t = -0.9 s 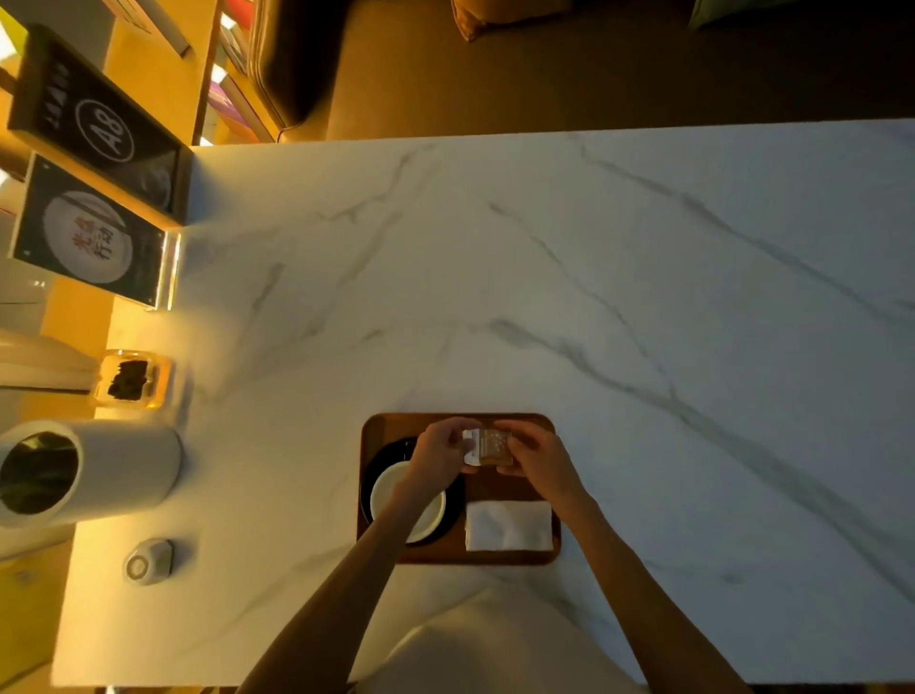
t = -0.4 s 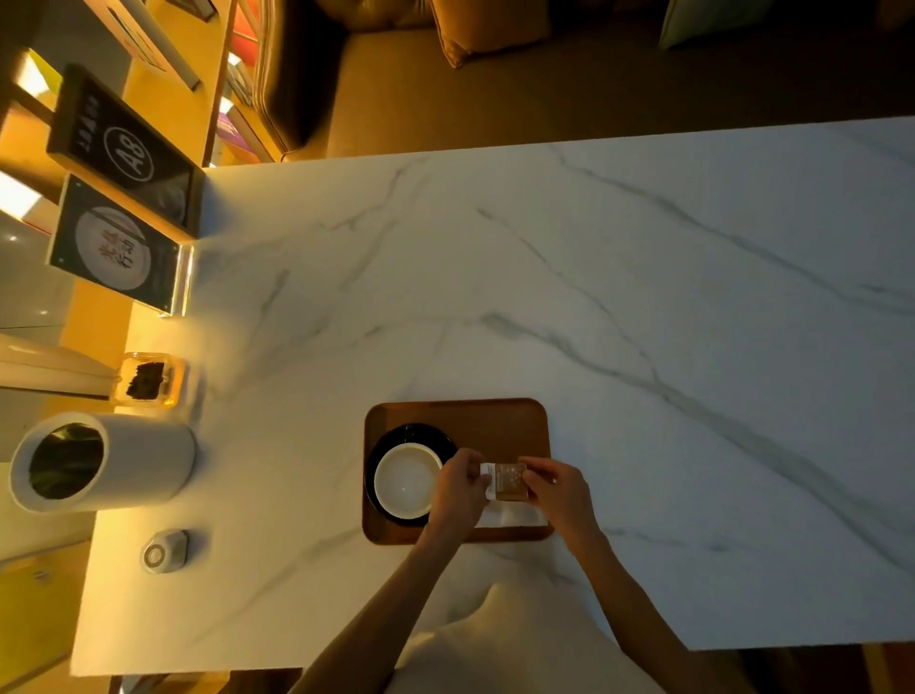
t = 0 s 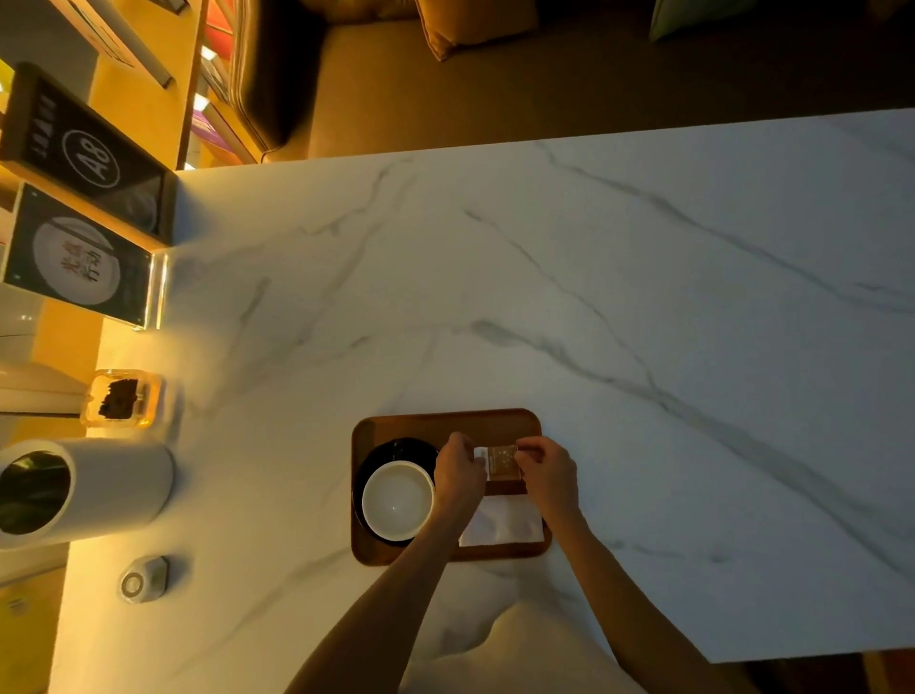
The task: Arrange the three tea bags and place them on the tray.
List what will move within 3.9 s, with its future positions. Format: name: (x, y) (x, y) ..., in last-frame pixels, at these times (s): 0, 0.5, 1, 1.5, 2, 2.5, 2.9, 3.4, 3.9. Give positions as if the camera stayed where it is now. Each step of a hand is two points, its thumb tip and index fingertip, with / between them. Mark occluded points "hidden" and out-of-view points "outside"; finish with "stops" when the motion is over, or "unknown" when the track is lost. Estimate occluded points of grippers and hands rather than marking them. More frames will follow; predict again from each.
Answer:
left hand: (476, 457)/(473, 448) (472, 450)/(472, 442) (475, 452)/(473, 441) (474, 454)/(478, 445) (475, 454)/(475, 445) (485, 458)/(477, 436) (476, 480)/(484, 436) (478, 480)/(482, 427) (371, 472)/(367, 455)
right hand: (524, 450)/(523, 442) (527, 440)/(524, 435) (527, 450)/(521, 439) (526, 452)/(518, 439) (527, 453)/(520, 439) (514, 455)/(517, 427) (499, 460)/(506, 430) (503, 466)/(509, 425) (558, 476)/(566, 465)

